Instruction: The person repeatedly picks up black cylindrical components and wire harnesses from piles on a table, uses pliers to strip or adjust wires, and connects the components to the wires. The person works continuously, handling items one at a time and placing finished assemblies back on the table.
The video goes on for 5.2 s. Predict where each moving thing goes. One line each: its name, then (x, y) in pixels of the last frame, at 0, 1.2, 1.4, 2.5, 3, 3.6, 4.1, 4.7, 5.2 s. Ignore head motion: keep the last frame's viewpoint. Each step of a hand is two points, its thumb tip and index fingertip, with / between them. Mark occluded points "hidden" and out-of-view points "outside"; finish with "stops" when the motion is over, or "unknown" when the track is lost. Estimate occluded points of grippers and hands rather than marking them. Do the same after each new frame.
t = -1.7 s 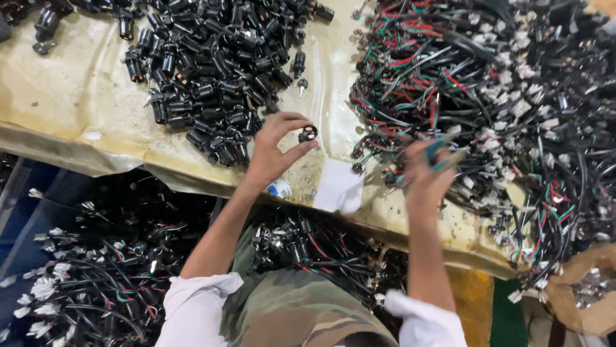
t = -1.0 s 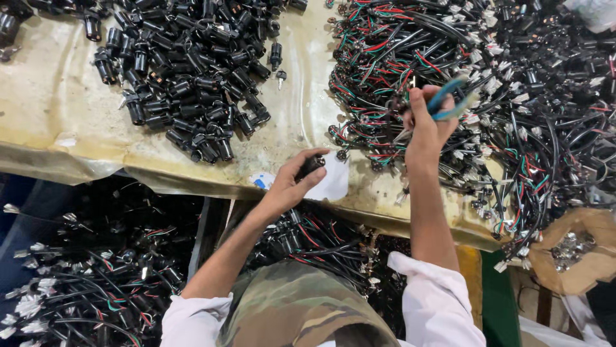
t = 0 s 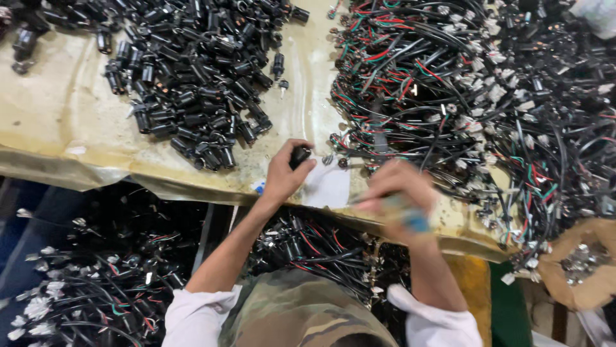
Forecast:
blue-handled pliers: (404, 212) (347, 208) (346, 225) (389, 187) (422, 156) (327, 192) (354, 229) (405, 238) (476, 113)
black cylindrical component: (299, 156) (314, 218) (316, 237) (293, 276) hidden hidden hidden hidden hidden
black wire harness: (381, 152) (330, 177) (339, 184) (364, 276) hidden hidden hidden hidden hidden
black cylindrical component: hidden hidden hidden hidden (258, 120) (296, 175) (323, 235) (340, 275) (315, 251)
black wire harness: hidden hidden hidden hidden (399, 138) (375, 163) (350, 180) (359, 213) (353, 262)
left hand: (314, 162)/(310, 146) (326, 232)/(322, 219) (328, 248)/(326, 235) (298, 295)/(312, 281) (256, 125)/(264, 111) (312, 187)/(295, 166) (338, 257)/(338, 240) (353, 284)/(349, 270) (315, 276)/(334, 261)
right hand: (361, 198)/(373, 194) (323, 215)/(332, 208) (329, 238)/(336, 230) (360, 195)/(364, 183) (391, 157)/(388, 158) (329, 194)/(330, 185) (341, 248)/(347, 232) (415, 243)/(389, 257) (450, 110)/(465, 121)

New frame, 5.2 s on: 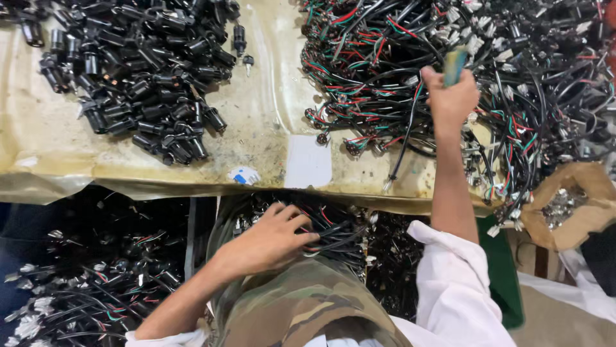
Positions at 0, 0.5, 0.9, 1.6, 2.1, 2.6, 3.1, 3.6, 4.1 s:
blue-handled pliers: (452, 69) (506, 71) (309, 168) (310, 177) (329, 201) (389, 226) (393, 114) (450, 102) (304, 165)
black cylindrical component: hidden (183, 147) (216, 124) (262, 161) (297, 212) (325, 257) (281, 256) hidden hidden
black wire harness: hidden (452, 74) (341, 121) (331, 125) (315, 126) (323, 191) (329, 258) hidden hidden
black cylindrical component: hidden hidden hidden hidden hidden hidden hidden (183, 146) (262, 156)
black wire harness: hidden hidden hidden hidden hidden hidden hidden (380, 71) (327, 107)
left hand: (299, 260)/(317, 242) (198, 137)/(184, 131) (226, 130)/(211, 118) (260, 151)/(272, 160) (312, 232)/(315, 215) (334, 266)/(321, 255) (296, 268)/(311, 254) (201, 149)/(179, 150) (272, 163)/(256, 144)
right hand: (425, 69)/(442, 79) (457, 65)/(459, 53) (305, 177)/(305, 163) (300, 182)/(312, 172) (316, 222)/(320, 205) (418, 238)/(376, 244) (362, 115)/(378, 119) (412, 101)/(409, 105) (312, 173)/(306, 160)

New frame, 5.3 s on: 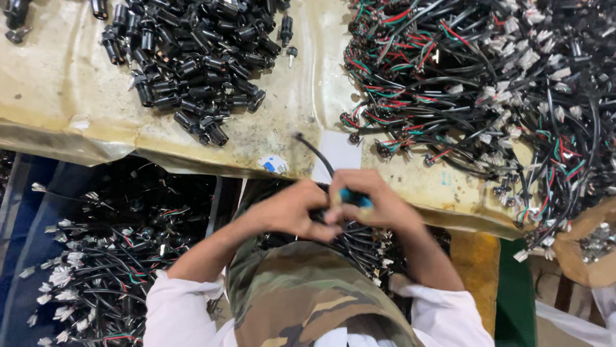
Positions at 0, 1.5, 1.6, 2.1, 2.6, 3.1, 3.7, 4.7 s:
blue-handled pliers: (350, 199) (316, 173) (316, 169) (362, 166) (360, 194) (402, 215) (463, 108) (374, 158)
black cylindrical component: hidden (242, 107) (255, 120) (303, 183) (324, 203) (339, 228) (304, 205) hidden
black wire harness: hidden (348, 123) (345, 123) (360, 132) (318, 162) (330, 176) (336, 219) hidden
left hand: (329, 228)/(325, 214) (255, 114)/(241, 96) (269, 128)/(251, 107) (320, 193)/(321, 176) (336, 215)/(332, 201) (354, 246)/(345, 229) (297, 212)/(317, 192) (335, 184)/(329, 162)
right hand: (328, 216)/(332, 206) (316, 177)/(319, 164) (316, 175)/(318, 158) (339, 174)/(349, 164) (333, 193)/(344, 188) (409, 219)/(384, 223) (436, 82)/(443, 98) (355, 165)/(361, 158)

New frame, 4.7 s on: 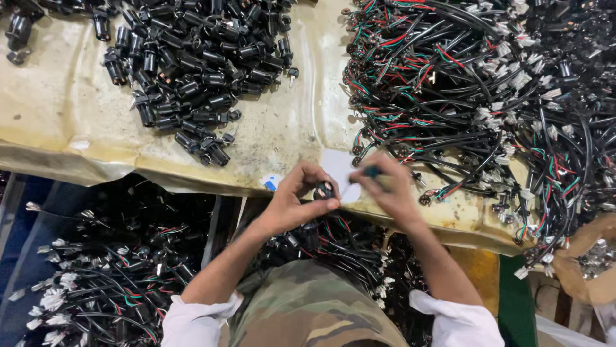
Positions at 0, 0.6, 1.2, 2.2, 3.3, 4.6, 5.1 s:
blue-handled pliers: (373, 173) (455, 276) (433, 256) (337, 182) (463, 237) (441, 189) (342, 184)
black cylindrical component: (324, 191) (337, 230) (340, 264) hidden hidden hidden hidden
black wire harness: (395, 143) (429, 140) (363, 199) hidden hidden hidden hidden
black cylindrical component: hidden hidden hidden (229, 146) (335, 207) (325, 267) hidden
black wire harness: hidden hidden hidden (374, 149) (397, 155) (363, 229) hidden
left hand: (334, 201)/(328, 179) (345, 244)/(361, 214) (352, 269)/(346, 256) (241, 151)/(223, 136) (346, 225)/(353, 209) (342, 278)/(350, 273) (253, 145)/(249, 117)
right hand: (355, 180)/(360, 174) (382, 248)/(398, 232) (462, 291)/(414, 261) (336, 174)/(341, 168) (390, 222)/(404, 208) (426, 191)/(412, 199) (351, 176)/(349, 168)

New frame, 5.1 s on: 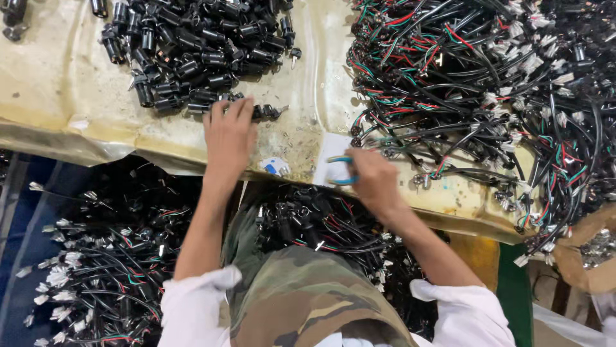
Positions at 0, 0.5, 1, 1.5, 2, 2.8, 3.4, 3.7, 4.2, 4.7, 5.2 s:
blue-handled pliers: (343, 171) (344, 171) (423, 207) (425, 234) (436, 180) (338, 166) (425, 202) (367, 210) (419, 203) (354, 214) (413, 251)
black cylindrical component: (258, 112) (304, 157) (322, 201) (328, 227) (333, 244) hidden hidden hidden hidden hidden hidden
black wire harness: (395, 149) (398, 155) (403, 167) (340, 165) (366, 198) hidden hidden hidden hidden hidden hidden
black cylindrical component: hidden (199, 117) (199, 117) (199, 117) (199, 117) (240, 124) (317, 183) (308, 183) (331, 203) (325, 212) (347, 252)
black wire harness: hidden hidden hidden hidden hidden (386, 146) (411, 143) (378, 161) (401, 155) (356, 165) (379, 190)
left hand: (253, 128)/(249, 99) (314, 167)/(308, 147) (342, 211)/(343, 194) (341, 228)/(338, 220) (336, 259)/(343, 245) (243, 138)/(235, 117) (302, 173)/(327, 183) (309, 171)/(319, 178) (346, 226)/(343, 208) (336, 228)/(332, 215) (365, 266)/(354, 251)
right hand: (352, 162)/(351, 153) (346, 184)/(349, 166) (367, 193)/(381, 186) (418, 211)/(397, 227) (433, 183)/(412, 194) (341, 175)/(345, 155) (375, 193)/(391, 185) (339, 211)/(351, 203) (377, 202)/(390, 194) (329, 204)/(342, 192) (410, 267)/(384, 260)

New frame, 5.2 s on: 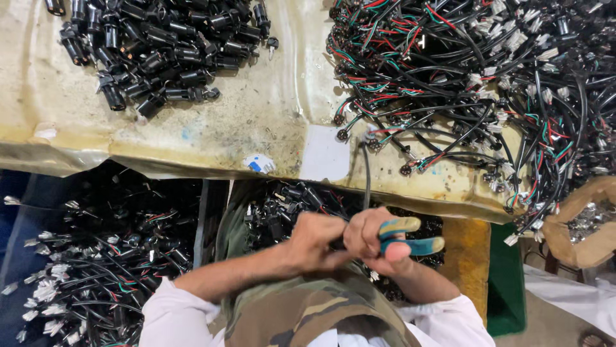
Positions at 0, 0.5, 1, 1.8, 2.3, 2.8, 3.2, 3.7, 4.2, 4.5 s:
blue-handled pliers: (404, 238) (353, 117) (424, 98) (455, 91) (342, 138) (325, 154) (319, 153) (427, 187) (432, 228) (407, 225)
bunch of black cylindrical components: hidden hidden (206, 62) outside outside hidden hidden hidden hidden hidden
black cylindrical component: hidden hidden hidden hidden hidden (307, 35) (329, 54) (324, 164) (320, 225) (337, 244)
black wire harness: hidden hidden hidden hidden (383, 100) (382, 112) (375, 112) (387, 117) (335, 172) (344, 176)
left hand: (358, 256)/(346, 242) (255, 150)/(268, 109) (220, 63)/(182, 42) (300, 2)/outside outside (314, 55)/(304, 22) (336, 73)/(327, 46) (334, 181)/(339, 165) (337, 231)/(336, 219) (355, 256)/(347, 243)
right hand: (402, 255)/(376, 249) (366, 115)/(360, 104) (400, 102)/(406, 94) (446, 83)/(441, 83) (331, 147)/(336, 137) (324, 159)/(328, 143) (328, 166)/(328, 148) (364, 182)/(379, 169) (417, 210)/(397, 224) (411, 237)/(379, 235)

